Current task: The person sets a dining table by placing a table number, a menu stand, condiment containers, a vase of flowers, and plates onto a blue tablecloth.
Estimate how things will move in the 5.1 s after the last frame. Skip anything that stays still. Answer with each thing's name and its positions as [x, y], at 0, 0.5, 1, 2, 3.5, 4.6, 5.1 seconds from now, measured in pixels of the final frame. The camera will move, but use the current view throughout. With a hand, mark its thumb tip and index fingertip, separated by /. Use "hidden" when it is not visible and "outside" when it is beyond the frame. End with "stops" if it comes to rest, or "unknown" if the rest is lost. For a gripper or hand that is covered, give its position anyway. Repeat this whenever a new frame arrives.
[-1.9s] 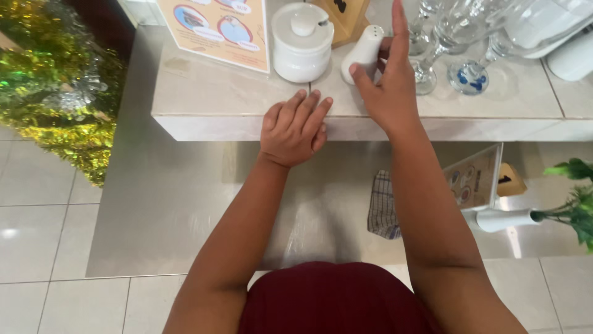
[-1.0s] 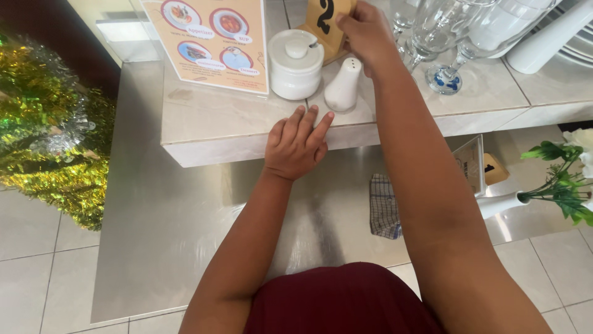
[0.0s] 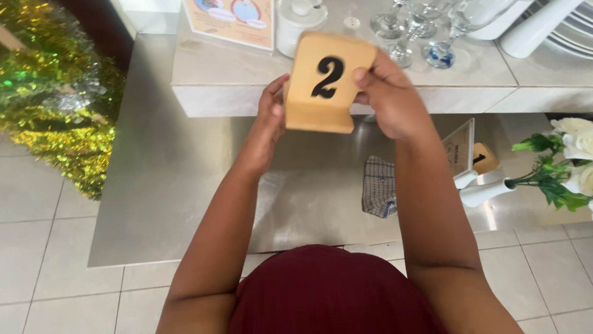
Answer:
wooden table number 2 stand: [326, 82] [224, 161] [189, 202] outside outside hidden hidden
clear acrylic menu stand: [232, 17] [232, 17] [243, 12] [165, 172] outside hidden hidden
left hand: [277, 105]/[288, 80] [225, 155]/[230, 141] [187, 192]/[202, 180] outside outside unknown
right hand: [360, 67]/[351, 47] [288, 7]/outside outside [209, 155]/[193, 142] outside unknown

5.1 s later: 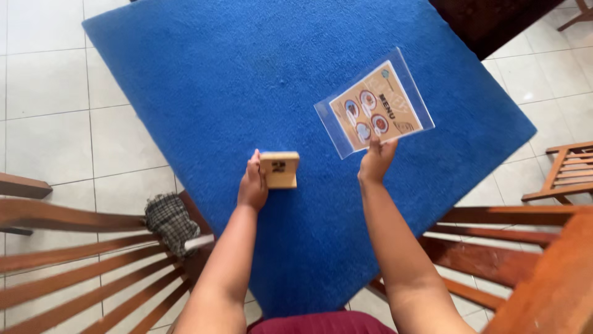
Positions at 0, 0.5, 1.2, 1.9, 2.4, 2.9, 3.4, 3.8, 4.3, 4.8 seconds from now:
wooden table number 2 stand: [280, 169] [286, 161] [287, 162] [289, 162] [341, 98] [337, 105] [356, 113] [359, 103] [366, 103] [361, 102]
clear acrylic menu stand: [374, 106] [351, 61] [348, 58] stops
left hand: [263, 167]/[255, 151] [274, 171]/[268, 163] [274, 170]/[268, 165] [275, 171]/[268, 161] [284, 179]/[273, 152] stops
right hand: [373, 137]/[385, 128] [358, 86]/[369, 79] [346, 96]/[349, 100] [292, 180]/[294, 161] [344, 111]/[350, 108] [343, 117]/[350, 110] [370, 120]/[367, 108] [335, 117]/[385, 99] [347, 124]/[386, 96] [341, 122]/[380, 96]

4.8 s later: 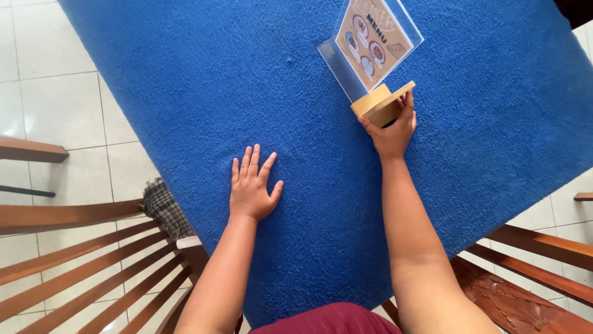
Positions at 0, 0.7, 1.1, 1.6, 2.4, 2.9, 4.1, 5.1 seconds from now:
wooden table number 2 stand: [382, 105] [364, 125] stops
left hand: [281, 182]/[273, 153] [282, 185]/[273, 156] [292, 227]/[284, 192] outside outside outside unknown
right hand: [359, 118]/[410, 89] [364, 152]/[406, 131] [310, 289]/[320, 260] outside outside outside unknown

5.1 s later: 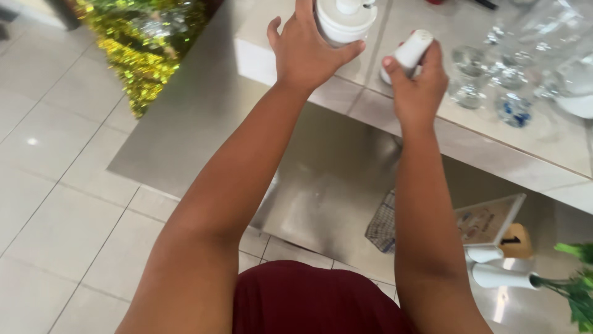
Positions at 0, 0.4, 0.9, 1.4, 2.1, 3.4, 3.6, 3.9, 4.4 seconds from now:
white lidded sugar bowl: [346, 17] [210, 88] outside outside outside hidden hidden hidden hidden
white ceramic salt shaker: [407, 56] [283, 99] [55, 246] outside outside hidden hidden hidden hidden
left hand: [361, 48]/outside [242, 116]/[143, 55] [14, 317]/outside outside unknown
right hand: [385, 57]/[413, 36] [262, 112]/[278, 82] [30, 285]/[15, 249] outside outside unknown

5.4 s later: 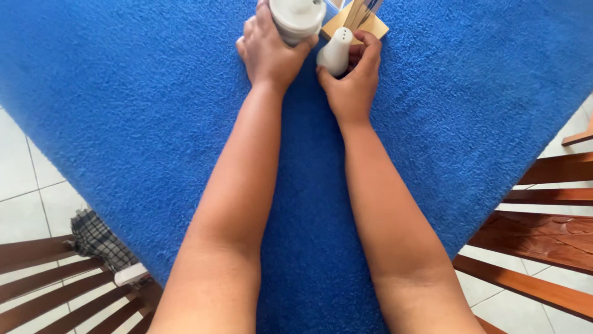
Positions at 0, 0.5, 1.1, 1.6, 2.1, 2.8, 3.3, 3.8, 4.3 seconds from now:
white lidded sugar bowl: [297, 17] [296, 17] [303, 36] [303, 36] [303, 36] [303, 36] hidden hidden hidden
white ceramic salt shaker: [335, 53] [331, 49] [332, 65] [332, 65] [332, 65] [332, 65] hidden hidden hidden
left hand: [311, 38]/outside [305, 43]/outside [302, 147]/[273, 101] outside outside outside outside outside outside
right hand: [320, 66]/[356, 34] [320, 66]/[351, 35] [341, 73]/[361, 43] [355, 224]/[359, 191] outside outside outside unknown

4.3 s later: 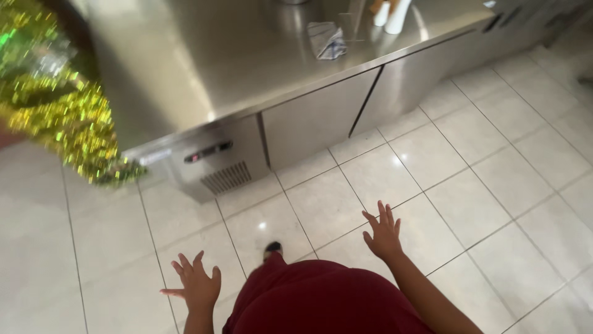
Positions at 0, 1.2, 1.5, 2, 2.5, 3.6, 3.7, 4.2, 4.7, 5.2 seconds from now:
left hand: [216, 269]/[200, 254] [300, 137]/[300, 124] [299, 91]/[302, 73] outside [293, 5]/outside [269, 14]/outside [262, 11]/outside outside outside outside
right hand: [365, 234]/[365, 213] [361, 169]/[361, 153] [359, 131]/[360, 115] [334, 10]/outside [316, 0]/outside outside outside outside outside [339, 27]/[324, 14]

